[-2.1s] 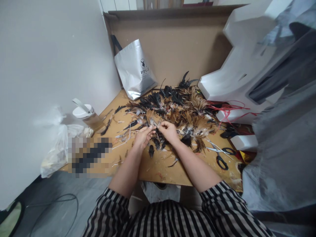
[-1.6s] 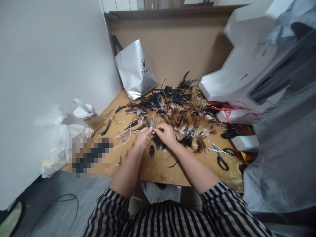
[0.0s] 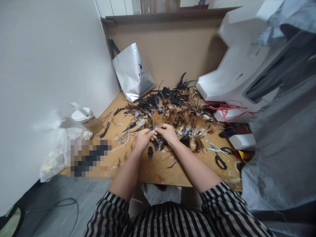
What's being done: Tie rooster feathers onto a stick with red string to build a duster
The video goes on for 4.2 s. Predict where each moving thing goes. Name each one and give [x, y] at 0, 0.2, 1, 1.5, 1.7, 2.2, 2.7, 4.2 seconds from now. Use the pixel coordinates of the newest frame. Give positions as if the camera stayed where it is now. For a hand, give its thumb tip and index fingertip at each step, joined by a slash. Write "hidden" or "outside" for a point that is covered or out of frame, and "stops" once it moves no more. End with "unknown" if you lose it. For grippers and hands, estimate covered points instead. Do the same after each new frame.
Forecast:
bunch of brown feathers: [157, 120] [157, 121] [144, 117] [143, 117] [144, 118] [153, 122] [153, 121] [141, 119]
left hand: [156, 131]/[156, 133] [155, 131]/[156, 134] [147, 126]/[148, 128] [147, 126]/[148, 127] [148, 126]/[148, 127] [154, 132]/[154, 132] [155, 131]/[155, 132] [147, 125]/[147, 127]
right hand: [156, 128]/[157, 129] [155, 128]/[157, 130] [167, 130]/[166, 131] [163, 127]/[163, 128] [162, 122]/[162, 123] [162, 121]/[162, 122] [157, 124]/[158, 129] [160, 134]/[162, 135]

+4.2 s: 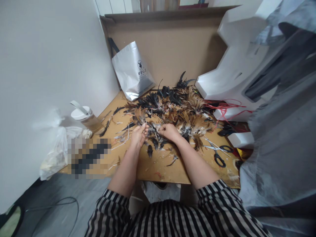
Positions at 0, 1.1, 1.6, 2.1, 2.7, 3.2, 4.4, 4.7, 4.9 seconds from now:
bunch of brown feathers: [140, 117] [150, 121] [149, 117] [154, 119] [155, 120] [157, 120] [148, 116] stops
left hand: [147, 124]/[146, 125] [153, 129]/[153, 130] [152, 127]/[152, 128] [155, 130]/[155, 132] [157, 131]/[157, 135] [156, 132]/[155, 135] [151, 127]/[152, 127] stops
right hand: [160, 132]/[161, 133] [156, 129]/[153, 129] [154, 125]/[155, 129] [155, 126]/[155, 126] [155, 128]/[157, 130] [153, 128]/[158, 132] [218, 143]/[218, 141] [217, 145]/[217, 144] [216, 145]/[218, 147]

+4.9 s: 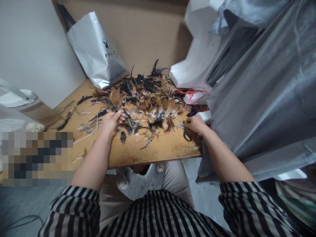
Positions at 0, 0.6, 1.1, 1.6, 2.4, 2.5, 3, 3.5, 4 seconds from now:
bunch of brown feathers: [117, 100] [112, 100] [111, 100] [119, 101] [120, 102] [120, 102] [102, 99] [85, 100] [103, 95]
piece of white string: [183, 124] [129, 107] [122, 114] [125, 114] [126, 120] [127, 120] [123, 107] [127, 99] [115, 111]
left hand: [122, 112]/[123, 112] [120, 112]/[121, 111] [119, 111]/[120, 112] [123, 112]/[125, 114] [124, 113]/[124, 116] [124, 113]/[124, 116] [112, 109]/[110, 113] [98, 106]/[98, 108] [111, 108]/[111, 114]
right hand: [185, 124]/[186, 126] [131, 112]/[131, 112] [122, 116]/[125, 116] [126, 109]/[126, 109] [126, 111]/[127, 113] [126, 112]/[127, 113] [131, 105]/[132, 105] [151, 90]/[153, 91] [116, 108]/[114, 108]

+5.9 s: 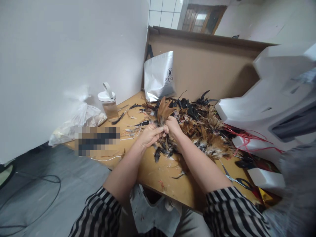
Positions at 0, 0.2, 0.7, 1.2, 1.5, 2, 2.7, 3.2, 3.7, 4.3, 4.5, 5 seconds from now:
bunch of brown feathers: [163, 113] [166, 115] [181, 122] [181, 126] [181, 128] [182, 131] [185, 141] [183, 129] [183, 135] [183, 130] stops
piece of white string: [163, 130] [170, 131] [180, 137] [179, 139] [178, 140] [177, 142] [180, 147] [177, 139] [179, 144] [175, 137] stops
left hand: [164, 129]/[166, 130] [168, 127]/[168, 130] [179, 134]/[176, 137] [180, 136]/[177, 138] [180, 137]/[176, 140] [180, 141]/[176, 143] [182, 152]/[178, 155] [177, 136]/[176, 139] [179, 147]/[177, 152] [177, 136]/[175, 139] [177, 137]/[176, 141] [177, 138]/[177, 142]
right hand: [163, 120]/[162, 122] [175, 130]/[173, 129] [180, 137]/[179, 138] [183, 137]/[181, 140] [182, 138]/[179, 140] [181, 138]/[181, 141] [181, 143]/[181, 145] [180, 139]/[179, 140] [181, 141]/[181, 144] [178, 137]/[177, 139] stops

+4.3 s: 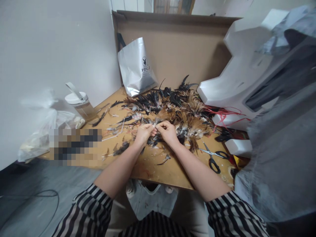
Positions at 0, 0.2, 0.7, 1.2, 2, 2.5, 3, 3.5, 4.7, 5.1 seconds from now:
bunch of brown feathers: [161, 118] [161, 118] [163, 119] [164, 120] [162, 122] [164, 122] [163, 122] [161, 124] [160, 126] [161, 126]
piece of white string: [156, 126] [156, 126] [156, 128] [158, 128] [157, 128] [159, 128] [156, 127] [155, 131] [154, 133] [154, 134]
left hand: [157, 125]/[156, 129] [157, 126]/[157, 130] [158, 127]/[158, 131] [160, 129]/[158, 131] [156, 125]/[158, 126] [159, 128]/[159, 127] [152, 120]/[159, 127] [155, 122]/[160, 132] [152, 122]/[159, 132] [156, 124]/[160, 135]
right hand: [158, 126]/[157, 128] [158, 125]/[157, 127] [157, 125]/[157, 128] [161, 125]/[162, 127] [159, 127]/[159, 127] [161, 128]/[161, 131] [159, 129]/[158, 130] [155, 133]/[155, 136] [155, 134]/[155, 136] [154, 136]/[155, 140]

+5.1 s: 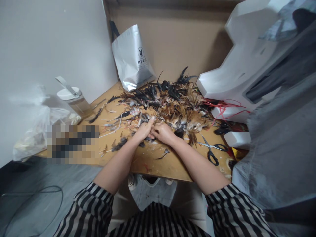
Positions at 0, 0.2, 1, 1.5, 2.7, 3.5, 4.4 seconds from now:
left hand: [154, 119]/[158, 130] [153, 117]/[159, 129] [156, 127]/[156, 128] [158, 130]/[157, 131] [155, 126]/[154, 125] [158, 129]/[157, 127] [154, 126]/[156, 126]
right hand: [153, 131]/[154, 135] [154, 131]/[154, 134] [156, 125]/[157, 126] [154, 125]/[155, 125] [156, 126]/[158, 128] [159, 128]/[154, 124] [156, 127]/[154, 125]

